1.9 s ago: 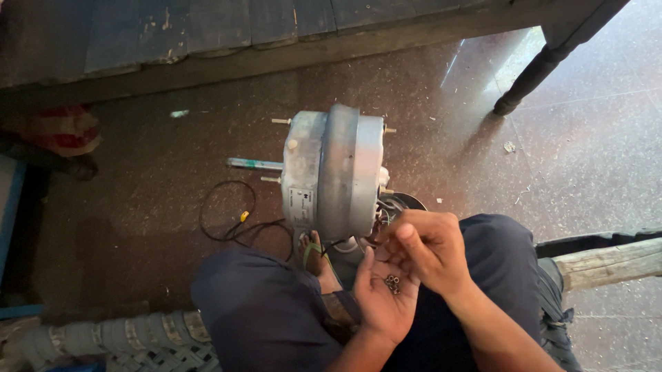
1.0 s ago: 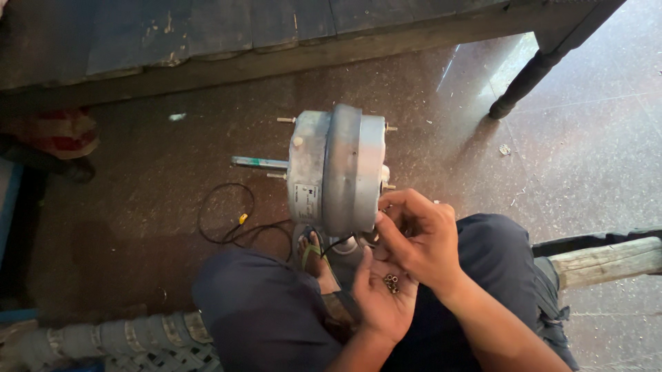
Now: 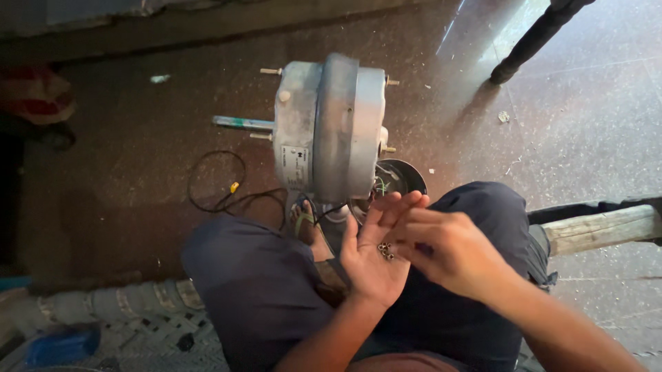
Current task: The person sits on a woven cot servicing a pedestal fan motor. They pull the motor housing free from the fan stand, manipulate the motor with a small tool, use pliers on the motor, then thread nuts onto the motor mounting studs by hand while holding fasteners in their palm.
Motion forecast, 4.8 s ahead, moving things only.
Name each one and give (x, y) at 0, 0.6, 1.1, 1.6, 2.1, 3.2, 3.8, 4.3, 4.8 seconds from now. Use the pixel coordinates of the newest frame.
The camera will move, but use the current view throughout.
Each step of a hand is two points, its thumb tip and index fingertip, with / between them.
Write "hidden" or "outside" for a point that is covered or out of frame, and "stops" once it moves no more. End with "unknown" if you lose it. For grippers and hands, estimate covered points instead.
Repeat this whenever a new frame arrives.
left hand: (350, 217)/(395, 200) (348, 213)/(393, 200) (359, 213)/(405, 212) (361, 215)/(406, 215) (360, 216)/(403, 216) (369, 215)/(407, 215) (374, 216)/(412, 220) stops
right hand: (400, 252)/(390, 239) (407, 179)/(410, 173) (379, 140)/(376, 136) (379, 143)/(374, 134) (380, 141)/(380, 131) (402, 123)/(390, 138) (427, 124)/(390, 132) (425, 129)/(386, 135) (429, 133)/(383, 132)

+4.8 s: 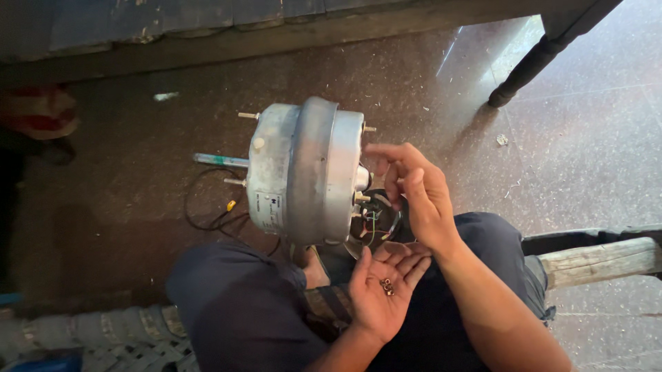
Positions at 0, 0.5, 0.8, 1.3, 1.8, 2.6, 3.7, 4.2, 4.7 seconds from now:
left hand: (364, 248)/(401, 253) (364, 247)/(402, 253) (362, 247)/(401, 252) (355, 248)/(391, 245) stops
right hand: (415, 171)/(371, 164) (415, 170)/(369, 164) (418, 166)/(371, 161) (358, 176)/(364, 166) (360, 173)/(365, 170) (354, 169)/(364, 161) (356, 171)/(365, 165) (360, 175)/(366, 165) (356, 169)/(363, 165)

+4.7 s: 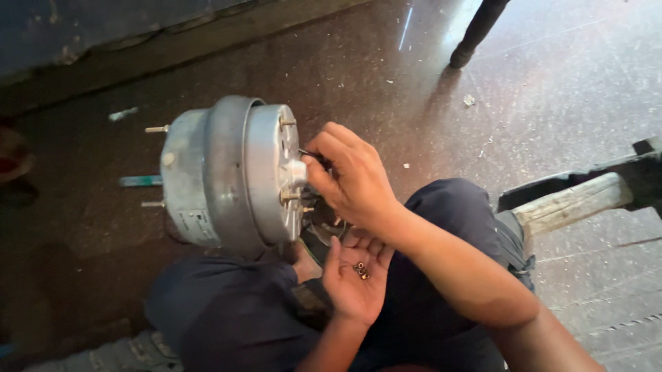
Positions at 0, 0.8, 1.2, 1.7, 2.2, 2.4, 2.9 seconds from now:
left hand: (332, 238)/(363, 226) (334, 238)/(367, 230) (333, 237)/(366, 230) (330, 237)/(364, 227) (308, 241)/(358, 207) (310, 243)/(363, 212) (298, 247)/(367, 211)
right hand: (306, 160)/(313, 155) (309, 162)/(315, 155) (312, 164)/(315, 153) (314, 165)/(324, 153) (363, 276)/(354, 264) (371, 275)/(367, 265) (398, 251)/(394, 240)

